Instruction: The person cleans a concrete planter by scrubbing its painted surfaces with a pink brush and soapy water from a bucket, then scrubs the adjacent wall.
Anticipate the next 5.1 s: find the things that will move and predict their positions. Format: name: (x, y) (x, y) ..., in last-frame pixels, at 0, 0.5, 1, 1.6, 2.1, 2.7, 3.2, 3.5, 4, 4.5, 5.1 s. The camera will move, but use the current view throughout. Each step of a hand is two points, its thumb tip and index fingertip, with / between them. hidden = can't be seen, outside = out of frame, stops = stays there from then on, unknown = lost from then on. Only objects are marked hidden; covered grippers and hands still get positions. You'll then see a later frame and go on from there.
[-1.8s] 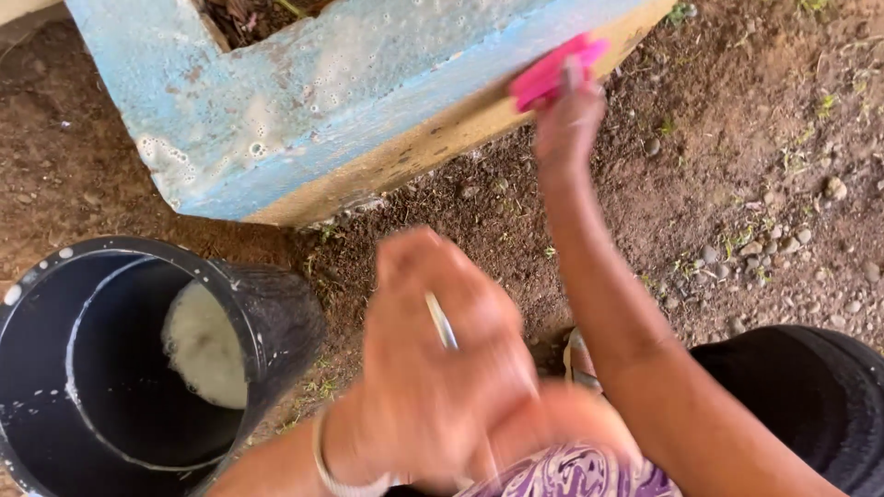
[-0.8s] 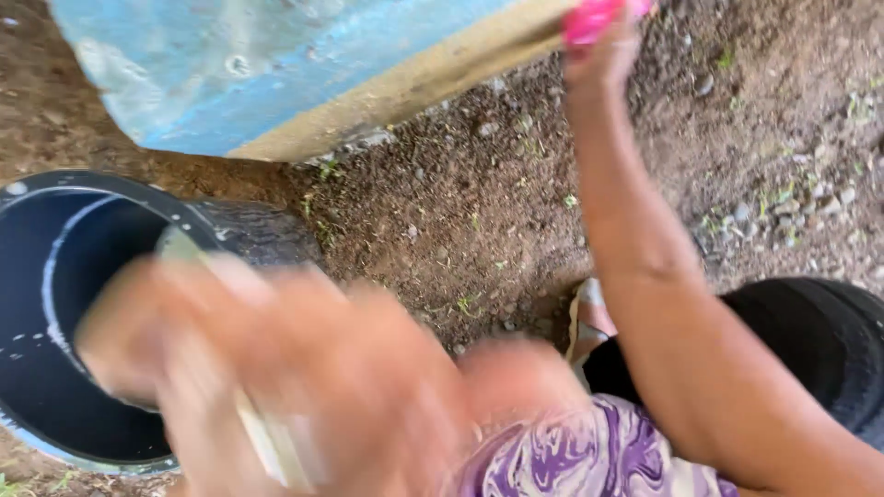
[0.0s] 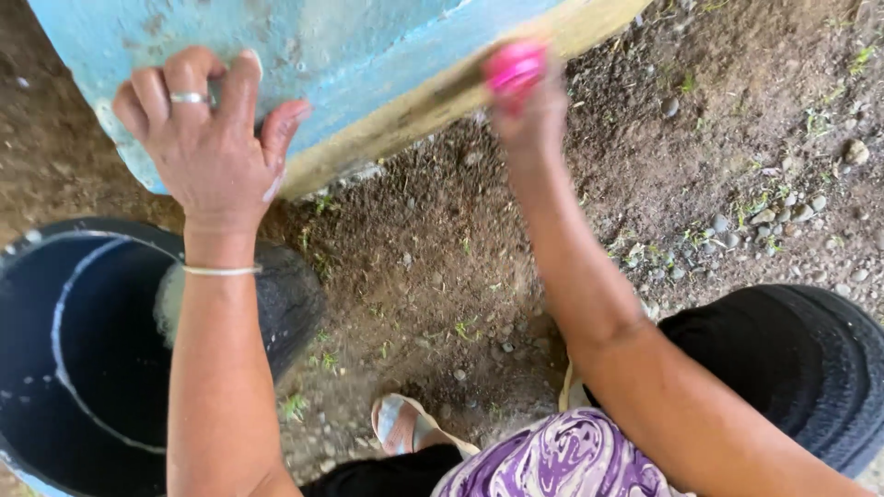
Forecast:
pink scrub brush: (517, 69) (615, 34) (662, 5) (653, 23) (529, 98) (540, 78) (627, 49) (597, 76) (564, 86) (432, 144) (502, 100)
left hand: (299, 127)/(250, 86) (301, 147)/(255, 116) (299, 147)/(252, 114) (307, 143)/(259, 112) (293, 141)/(242, 115) (302, 133)/(254, 111) (312, 136)/(265, 114) (318, 133)/(275, 108) (324, 129)/(276, 109) (320, 124)/(286, 95) (212, 199)/(215, 180)
right hand: (548, 53)/(521, 55) (650, 22)/(617, 24) outside (671, 21)/(657, 24) (541, 82)/(521, 84) (548, 62)/(527, 72) (649, 43)/(626, 42) (629, 61)/(608, 60) (596, 70)/(575, 67) (464, 111)/(438, 134) (515, 83)/(486, 82)

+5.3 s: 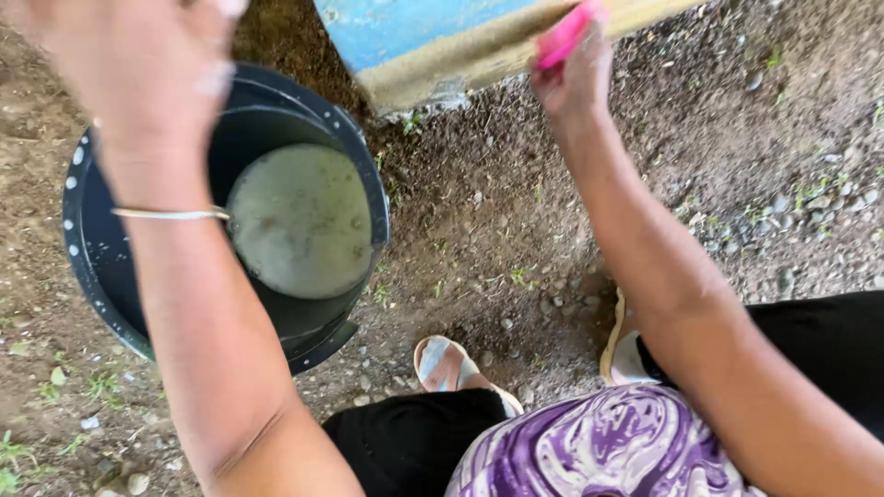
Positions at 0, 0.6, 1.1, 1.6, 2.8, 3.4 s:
pink scrub brush: (566, 36) (334, 275) (333, 210) (323, 162) (711, 22) (711, 13)
black plastic bucket: (228, 221) (285, 241) (289, 224) (232, 171) (231, 195) (231, 195)
left hand: (224, 66)/(195, 30) (331, 130)/(300, 104) (348, 102)/(324, 78) (304, 71)/(290, 24) outside outside
right hand: (612, 16)/(577, 25) (361, 287)/(350, 270) (356, 233)/(347, 222) (366, 172)/(340, 105) outside/(709, 7) (747, 1)/(724, 2)

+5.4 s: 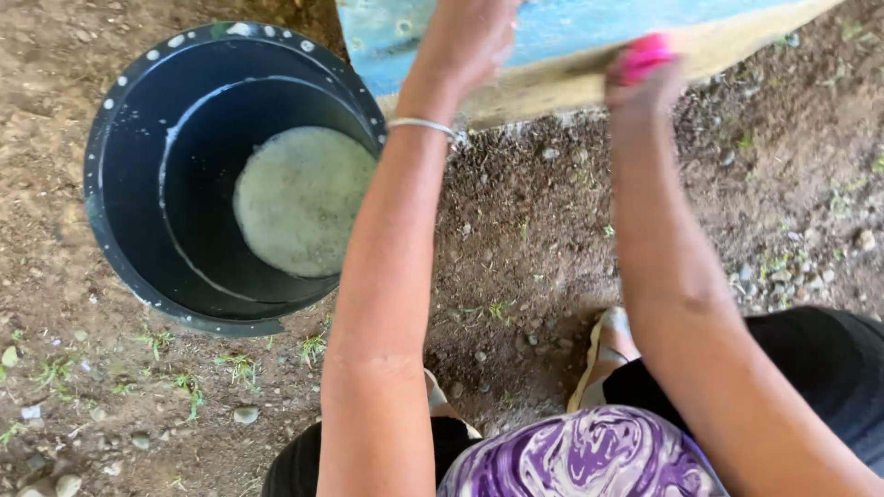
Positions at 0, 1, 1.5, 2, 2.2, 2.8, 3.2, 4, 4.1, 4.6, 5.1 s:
pink scrub brush: (645, 58) (658, 68) (552, 103) (533, 118) (432, 139) (623, 33) (416, 221) (867, 144) outside outside outside
black plastic bucket: (242, 179) (242, 179) (242, 179) (276, 188) (278, 195) (374, 194) (391, 214) hidden hidden hidden hidden
right hand: (670, 44)/(653, 52) (660, 57)/(669, 64) (565, 104)/(541, 96) (530, 110)/(511, 107) (457, 125)/(434, 125) (667, 30)/(613, 3) (423, 236)/(412, 190) outside/(882, 174) outside outside outside

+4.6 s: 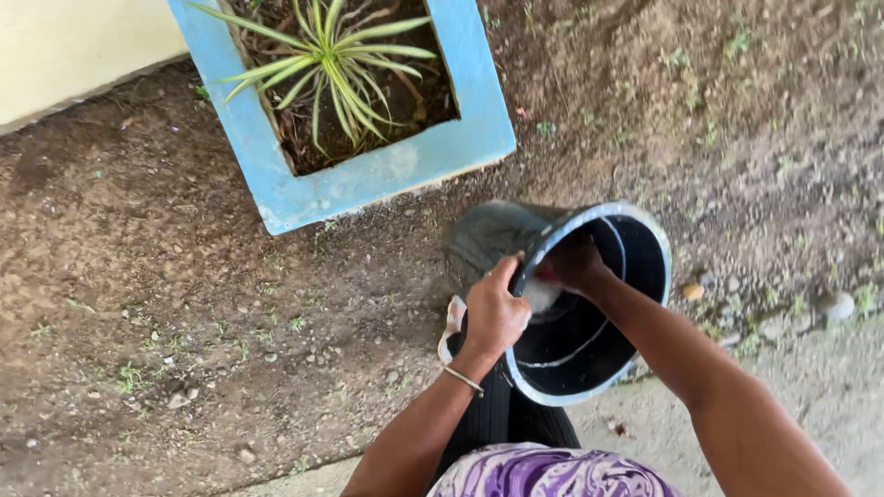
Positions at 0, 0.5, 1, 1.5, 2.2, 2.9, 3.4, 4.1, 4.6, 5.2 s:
pink scrub brush: (550, 271) (614, 211) (684, 145) (676, 87) (621, 74) outside (485, 34) (512, 112) (523, 142) (527, 90)
black plastic bucket: (566, 297) (640, 184) (766, 91) (722, 60) (629, 88) (563, 171) (563, 229) (585, 222) stops
left hand: (515, 298)/(519, 259) (601, 210)/(599, 162) (710, 136)/(677, 102) (705, 119)/(659, 107) (651, 151)/(606, 169) (620, 196)/(597, 228) (616, 240)/(607, 263) (549, 134)/(536, 125) (508, 107)/(507, 115) (530, 89)/(524, 97)
right hand: (555, 260)/(552, 247) (601, 217)/(595, 199) (696, 136)/(679, 126) (688, 96)/(682, 76) (645, 76)/(612, 74) outside (480, 43)/(481, 58) (503, 101)/(505, 108) (513, 133)/(521, 140) (524, 87)/(518, 89)

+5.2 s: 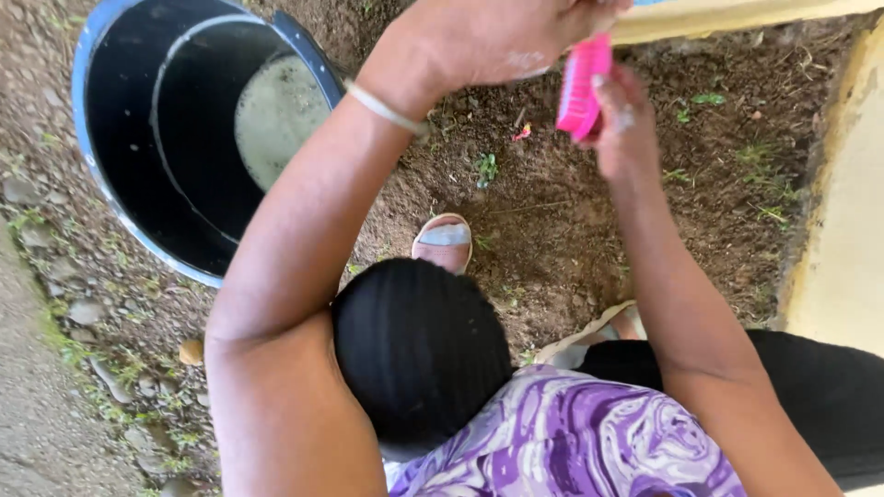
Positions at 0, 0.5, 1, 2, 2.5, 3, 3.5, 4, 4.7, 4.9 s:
pink scrub brush: (584, 86) (573, 149) (467, 103) (458, 68) (473, 69) (466, 55) (414, 27) outside (429, 21) outside
left hand: (613, 29)/(589, 24) (563, 176)/(573, 121) (429, 80)/(461, 85) (449, 68)/(460, 62) (455, 72)/(459, 74) (456, 45)/(445, 49) (422, 24)/(401, 35) outside (440, 21)/(426, 16) (462, 11)/outside
right hand: (597, 71)/(590, 68) (558, 171)/(574, 118) (763, 192)/(787, 131) (815, 199)/(833, 140) (767, 173)/(768, 131) (721, 163)/(721, 125) (557, 99)/(553, 69) (569, 80)/(566, 55) (650, 64)/(645, 53) (651, 79)/(642, 70)

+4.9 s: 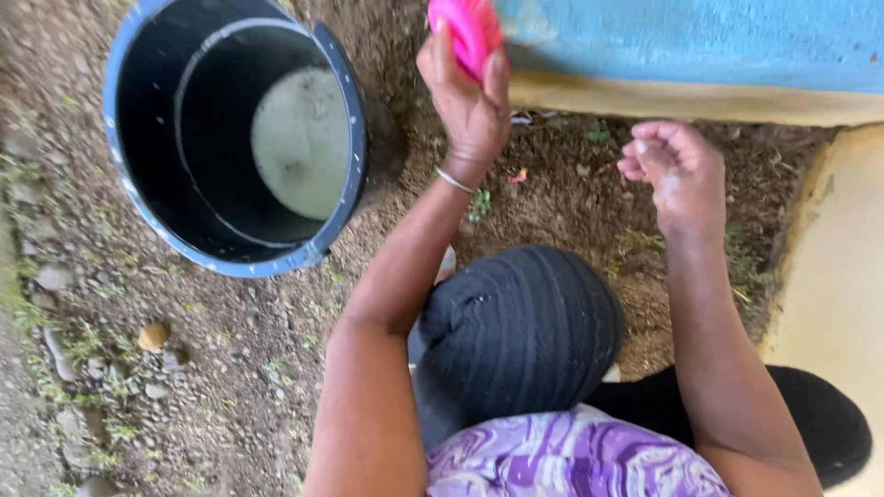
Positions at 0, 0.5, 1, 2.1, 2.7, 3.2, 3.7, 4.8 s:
pink scrub brush: (467, 30) (462, 82) (519, 105) (572, 111) (273, 98) (298, 135) (640, 22) outside
left hand: (489, 54)/(446, 25) (464, 58)/(433, 55) (552, 127)/(516, 115) (541, 91)/(535, 103) (293, 94)/(236, 55) (290, 163)/(258, 105) (573, 10)/outside outside
right hand: (641, 142)/(634, 134) (636, 133)/(631, 126) (613, 170)/(608, 165) (602, 157)/(596, 145) (551, 154)/(542, 136) (544, 126)/(541, 114) (594, 103)/(586, 93) outside

